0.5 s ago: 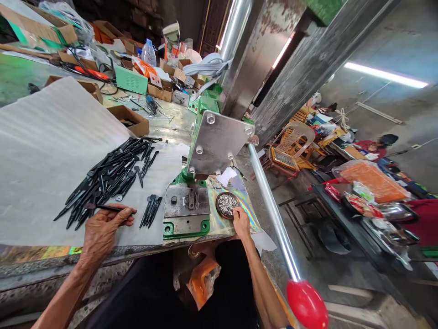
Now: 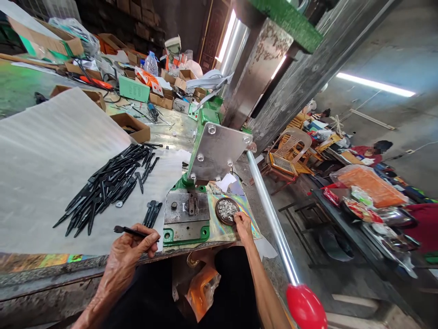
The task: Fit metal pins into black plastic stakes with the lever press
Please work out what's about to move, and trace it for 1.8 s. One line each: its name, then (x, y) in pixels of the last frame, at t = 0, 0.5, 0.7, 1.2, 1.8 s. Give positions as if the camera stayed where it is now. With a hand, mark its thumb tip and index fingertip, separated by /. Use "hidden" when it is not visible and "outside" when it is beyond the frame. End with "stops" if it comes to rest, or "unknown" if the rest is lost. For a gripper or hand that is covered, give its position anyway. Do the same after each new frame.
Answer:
black plastic stake: (136, 233) (148, 233) (151, 232) (156, 234) (158, 236)
left hand: (159, 233)/(154, 236) (167, 233)/(162, 237) (167, 231)/(164, 233) (162, 230)/(164, 236) (163, 232)/(165, 236)

